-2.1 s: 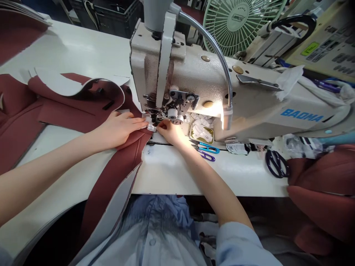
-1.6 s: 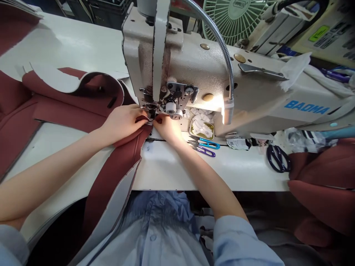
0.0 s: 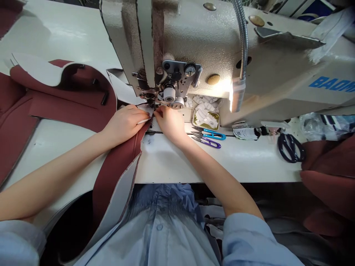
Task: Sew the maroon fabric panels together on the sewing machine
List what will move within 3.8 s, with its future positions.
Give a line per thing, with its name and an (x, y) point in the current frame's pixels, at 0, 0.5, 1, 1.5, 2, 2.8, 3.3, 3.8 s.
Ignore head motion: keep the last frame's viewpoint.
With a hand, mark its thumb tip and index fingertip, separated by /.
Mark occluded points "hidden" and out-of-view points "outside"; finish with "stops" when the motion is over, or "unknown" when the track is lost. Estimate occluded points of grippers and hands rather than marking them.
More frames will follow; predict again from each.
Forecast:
maroon fabric panels with white backing: (80, 112) (81, 113) (83, 111) (80, 111) (78, 108) (79, 104) (81, 104) (82, 103)
left hand: (146, 119)/(150, 120) (144, 114)/(147, 115) (147, 119)/(152, 118) (150, 117)/(152, 117) (134, 118)/(143, 112) (139, 143)/(143, 138) (144, 125)/(148, 122) (146, 122)/(148, 124)
right hand: (159, 112)/(157, 115) (149, 131)/(147, 126) (149, 131)/(149, 128) (153, 129)/(150, 128) (150, 136)/(142, 131) (154, 148)/(152, 148) (158, 139)/(157, 142) (160, 146)/(157, 140)

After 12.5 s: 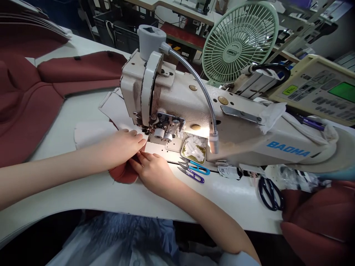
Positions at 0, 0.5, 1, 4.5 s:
maroon fabric panels with white backing: (55, 90) (56, 90) (64, 89) (21, 100)
left hand: (134, 148)/(137, 147) (134, 149)/(137, 146) (132, 154)/(136, 151) (136, 123)/(138, 127)
right hand: (137, 169)/(131, 160) (136, 173)/(130, 158) (138, 162)/(136, 158) outside

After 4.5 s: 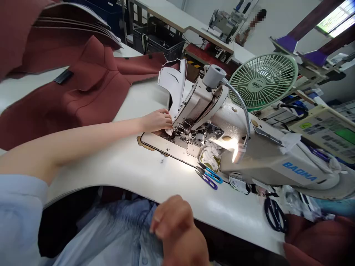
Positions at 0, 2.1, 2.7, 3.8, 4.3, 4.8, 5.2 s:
maroon fabric panels with white backing: (97, 92) (62, 129) (66, 129) (127, 120) (128, 120) (134, 118) (132, 123)
right hand: (155, 263)/(141, 246) (123, 165)/(122, 156) (128, 170)/(125, 158) (170, 154)/(167, 146) (170, 153)/(167, 147) (173, 153)/(171, 149) (169, 157)/(168, 153)

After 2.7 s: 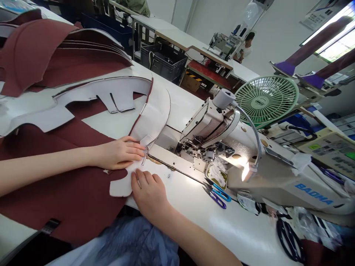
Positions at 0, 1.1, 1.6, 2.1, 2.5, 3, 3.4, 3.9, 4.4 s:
maroon fabric panels with white backing: (78, 144) (135, 135) (136, 134) (143, 133) (140, 138) (141, 137) (143, 133) (148, 129) (150, 125)
left hand: (134, 162)/(144, 167) (175, 149)/(178, 155) (174, 149)/(176, 154) (172, 155)/(180, 159) (176, 154)/(179, 156) (171, 159)/(179, 160) (172, 157)/(179, 159) (173, 154)/(177, 158) (174, 148)/(176, 153)
right hand: (134, 186)/(132, 174) (176, 169)/(173, 160) (176, 168)/(173, 161) (179, 168)/(177, 163) (175, 172)/(174, 168) (172, 175)/(170, 168) (171, 173)/(169, 162) (172, 172)/(169, 170) (172, 172)/(169, 164)

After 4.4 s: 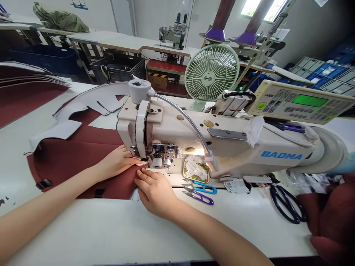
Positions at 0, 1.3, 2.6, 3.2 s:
maroon fabric panels with white backing: (89, 149) (88, 151) (83, 148) (82, 146)
left hand: (135, 160)/(142, 164) (141, 162)/(143, 166) (140, 163)/(140, 167) (138, 168)/(140, 169)
right hand: (138, 191)/(134, 182) (139, 189)/(136, 174) (137, 191)/(135, 178) (139, 187)/(135, 173)

